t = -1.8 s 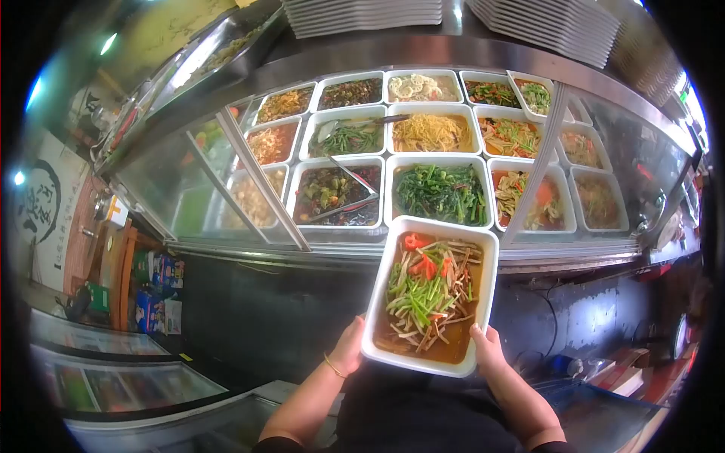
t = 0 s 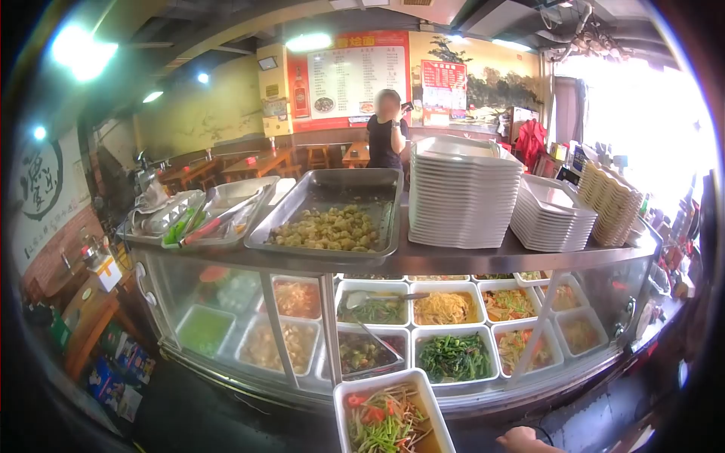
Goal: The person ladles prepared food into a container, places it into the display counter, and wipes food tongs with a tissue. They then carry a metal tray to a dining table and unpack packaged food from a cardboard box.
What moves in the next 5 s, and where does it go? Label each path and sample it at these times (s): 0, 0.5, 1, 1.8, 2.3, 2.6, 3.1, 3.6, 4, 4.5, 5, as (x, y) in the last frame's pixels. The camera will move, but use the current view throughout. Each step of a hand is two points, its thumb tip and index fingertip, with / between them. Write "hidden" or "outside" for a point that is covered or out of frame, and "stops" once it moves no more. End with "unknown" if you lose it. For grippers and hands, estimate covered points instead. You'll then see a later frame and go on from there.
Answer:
white tray of sliced food with celery and red chili: (391, 421) (434, 421) (471, 417) outside (497, 449) (549, 411) (574, 347) (553, 315) (549, 315) stops
sliding glass door with metal handle: (589, 317) (589, 317) (589, 317) (489, 327) (483, 331) stops

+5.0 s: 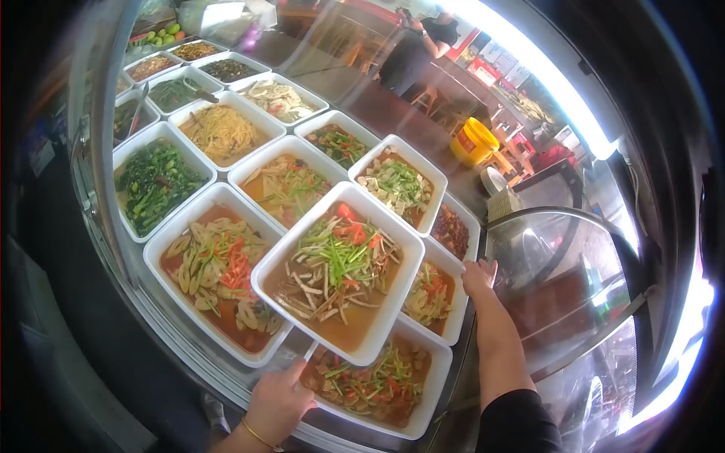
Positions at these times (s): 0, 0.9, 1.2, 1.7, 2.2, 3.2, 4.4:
sliding glass door with metal handle: (85, 136) (85, 136) (85, 136) (85, 136) (85, 136) (240, 286) (283, 364)
left hand: (314, 410)/(306, 401) (323, 343)/(282, 316) (324, 339)/(287, 311) (281, 397)/(261, 364) (81, 414)/(85, 420) (57, 364)/(60, 378) (52, 285)/(63, 288)
right hand: (466, 276)/(467, 266) (420, 230)/(423, 239) (426, 235)/(429, 235) (123, 287)/(139, 277) (81, 360)/(61, 326) (266, 428)/(274, 426) unknown

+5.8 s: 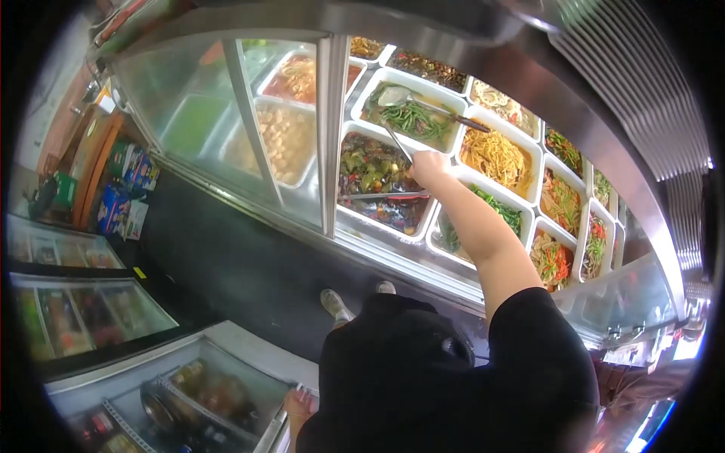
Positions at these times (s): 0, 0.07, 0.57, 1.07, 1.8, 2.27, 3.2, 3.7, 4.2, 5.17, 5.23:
metal tongs with red grips: (402, 176) (404, 172) (408, 192) hidden hidden hidden hidden hidden hidden hidden hidden
left hand: (289, 389)/(291, 387) (276, 381)/(280, 380) (256, 358)/(259, 358) (203, 335)/(205, 335) (119, 274)/(123, 277) (99, 217)/(99, 217) (146, 58)/(147, 60) (189, 15)/(191, 16) outside outside outside
right hand: (416, 169)/(421, 167) (420, 165)/(424, 163) (418, 162)/(431, 157) (253, 237)/(264, 230) (103, 172)/(106, 168) (142, 120)/(148, 116) (179, 33)/(183, 31) (217, 27)/(221, 29) outside outside outside

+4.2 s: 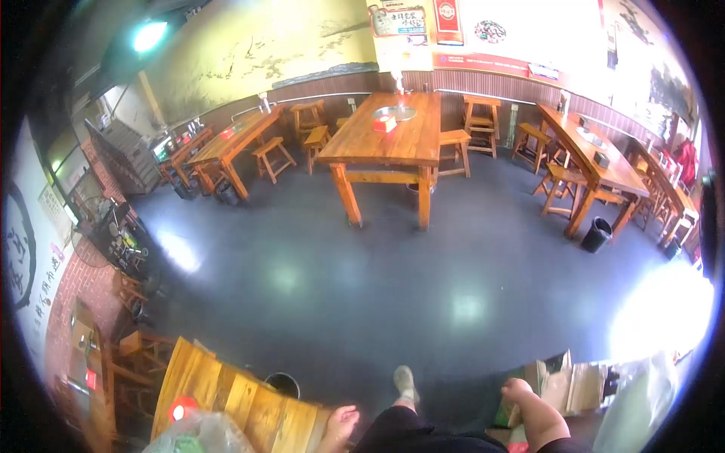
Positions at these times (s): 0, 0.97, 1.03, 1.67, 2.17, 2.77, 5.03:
white tissue: hidden (385, 106) (385, 106) (386, 108) (385, 104) (414, 94) hidden
left hand: (357, 414)/(354, 408) (378, 144)/(377, 144) (375, 136)/(374, 136) (385, 118)/(385, 118) (379, 111)/(379, 112) (417, 107)/(421, 107) unknown
right hand: (504, 390)/(506, 387) (497, 200)/(501, 202) (484, 174)/(488, 176) (423, 167)/(427, 171) (428, 171)/(434, 174) (431, 193)/(439, 198) unknown

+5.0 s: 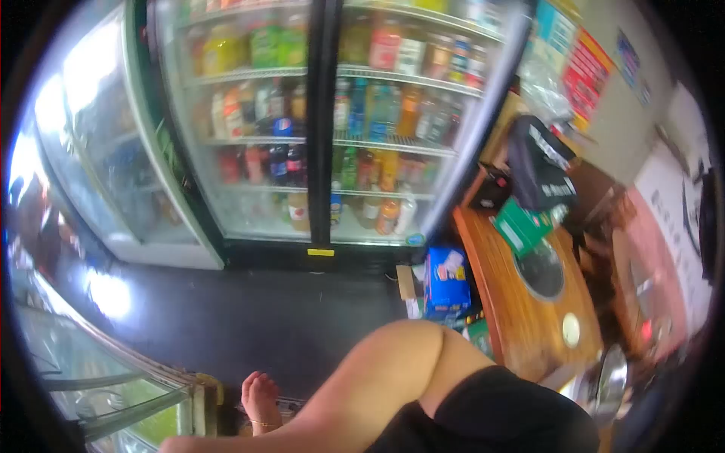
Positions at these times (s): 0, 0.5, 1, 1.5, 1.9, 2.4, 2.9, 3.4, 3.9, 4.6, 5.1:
metal tongs with red grips: hidden hidden (69, 364) (69, 364) (70, 367) (63, 355) stops
white tissue: hidden hidden hidden (48, 248) (36, 262) hidden (33, 313) (31, 308) hidden hidden hidden
left hand: (257, 380)/(256, 373) (184, 358)/(183, 358) (100, 273)/(100, 275) (58, 279)/(57, 282) (48, 331)/(48, 337) (43, 319)/(42, 320) (41, 315)/(41, 316) (41, 307)/(41, 308) (38, 302)/(37, 308) (44, 308)/(45, 314) (42, 314)/(43, 317)

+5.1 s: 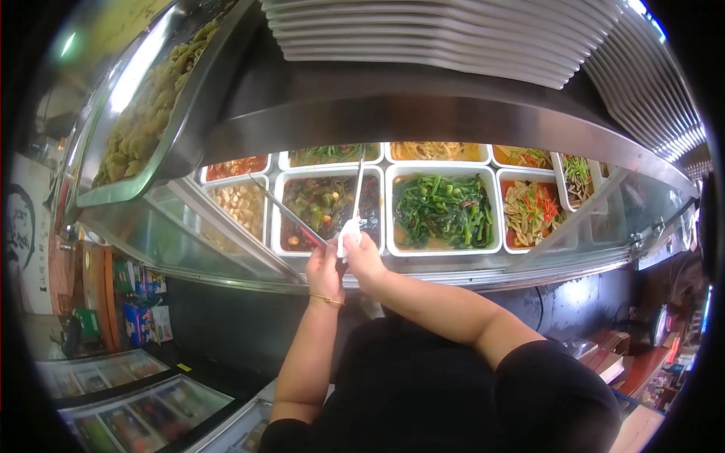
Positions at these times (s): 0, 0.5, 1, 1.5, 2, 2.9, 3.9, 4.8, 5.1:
metal tongs with red grips: (328, 210) (335, 208) (349, 202) (342, 199) (351, 200) (452, 158) hidden hidden hidden
white tissue: (349, 236) (366, 172) (364, 196) (358, 200) (368, 226) (508, 280) hidden hidden hidden
left hand: (331, 244)/(335, 238) (327, 239)/(336, 236) (346, 236)/(361, 230) (341, 230)/(357, 222) (356, 234)/(369, 221) (442, 161)/(447, 167) (328, 262)/(314, 252) (326, 266)/(306, 260) (318, 263)/(299, 257)
right hand: (346, 236)/(342, 238) (368, 168)/(354, 175) (361, 194)/(355, 208) (359, 205)/(348, 212) (370, 224)/(367, 235) (517, 277)/(503, 278) (268, 111)/(272, 102) (273, 140)/(273, 139) (267, 175)/(265, 173)

